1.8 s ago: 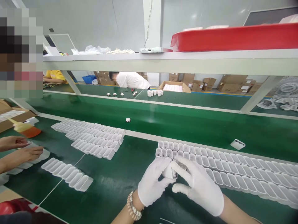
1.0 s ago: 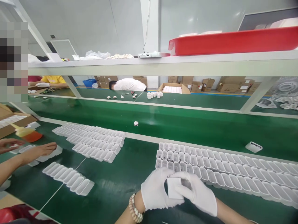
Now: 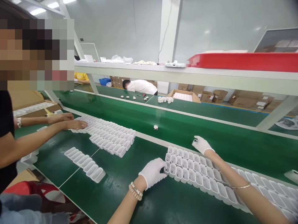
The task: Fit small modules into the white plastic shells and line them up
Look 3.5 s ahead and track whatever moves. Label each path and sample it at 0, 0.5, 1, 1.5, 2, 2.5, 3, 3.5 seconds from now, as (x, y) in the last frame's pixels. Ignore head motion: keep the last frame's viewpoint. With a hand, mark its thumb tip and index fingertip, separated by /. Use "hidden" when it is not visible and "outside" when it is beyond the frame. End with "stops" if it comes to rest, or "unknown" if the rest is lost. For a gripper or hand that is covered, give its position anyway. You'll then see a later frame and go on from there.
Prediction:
white plastic shell: (195, 143) (202, 146) stops
white plastic shell: (167, 167) (163, 170) (158, 160) (166, 163) (173, 173) stops
small white-capped circuit module: (156, 127) (156, 127) (159, 130) (181, 143) (190, 168) (185, 169) (186, 170) (185, 167)
left hand: (165, 175)/(166, 172) (165, 177)/(163, 176) (161, 166)/(160, 155) (167, 169)/(167, 156) (174, 179)/(176, 164) (176, 179)/(177, 165) (179, 184)/(179, 168) (177, 181)/(175, 167)
right hand: (192, 139)/(193, 137) (162, 130)/(162, 128) (162, 131)/(163, 129) (175, 151)/(174, 142) (187, 179)/(182, 165) (189, 179)/(184, 181) (186, 181)/(186, 186) (179, 191)/(178, 168)

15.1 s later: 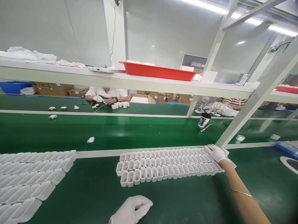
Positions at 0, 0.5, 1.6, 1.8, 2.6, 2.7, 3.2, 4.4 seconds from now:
white plastic shell: (119, 169) (119, 169) (119, 169) (119, 169) (114, 171) (112, 171) (111, 179) (109, 182)
small white-capped circuit module: (91, 140) (91, 140) (91, 140) (91, 140) (114, 143) (115, 141) (100, 175) (98, 173)
left hand: (151, 202)/(152, 205) (118, 178)/(123, 185) (115, 179)/(116, 175) (120, 176)/(118, 161) (119, 176)/(117, 168) (117, 175)/(115, 166) (117, 186)/(115, 170) (120, 188)/(118, 171)
right hand: (206, 148)/(207, 147) (200, 143)/(194, 138) (129, 199)/(121, 192) (131, 202)/(122, 197) (118, 144)/(119, 142) (119, 143)/(119, 141) (129, 178)/(124, 169) (127, 180)/(126, 185)

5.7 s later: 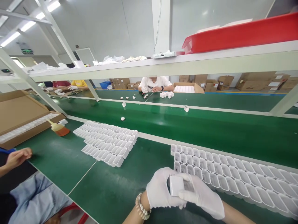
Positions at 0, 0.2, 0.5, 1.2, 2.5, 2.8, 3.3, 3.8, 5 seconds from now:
white plastic shell: (176, 185) (176, 188) (178, 180) (192, 137) (214, 146) stops
white plastic shell: (177, 157) (177, 157) (177, 157) (177, 157) hidden hidden hidden (171, 178) (174, 183)
small white-capped circuit module: (122, 118) (122, 118) (122, 118) (122, 118) (122, 118) (122, 118) (124, 130) (166, 179) (170, 178)
left hand: (190, 203)/(187, 197) (190, 206)/(187, 205) (189, 195)/(183, 174) (168, 162)/(166, 153) unknown
right hand: (176, 192)/(171, 187) (175, 193)/(170, 189) (176, 178)/(173, 175) (189, 135)/(190, 132) (151, 150)/(150, 142) (145, 127)/(146, 124) (143, 127)/(143, 125) (182, 183)/(176, 164) (180, 186)/(179, 183)

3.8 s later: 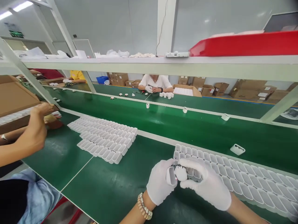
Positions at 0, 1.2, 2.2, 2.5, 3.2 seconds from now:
white plastic shell: (171, 176) (174, 180) (172, 181) (179, 182) (178, 187)
left hand: (173, 175)/(175, 162) (176, 176)/(177, 164) (174, 176)/(169, 159) unknown
right hand: (183, 180)/(179, 162) (184, 183)/(181, 180) (171, 197)/(169, 170) (181, 181)/(176, 171) (178, 206)/(176, 185)

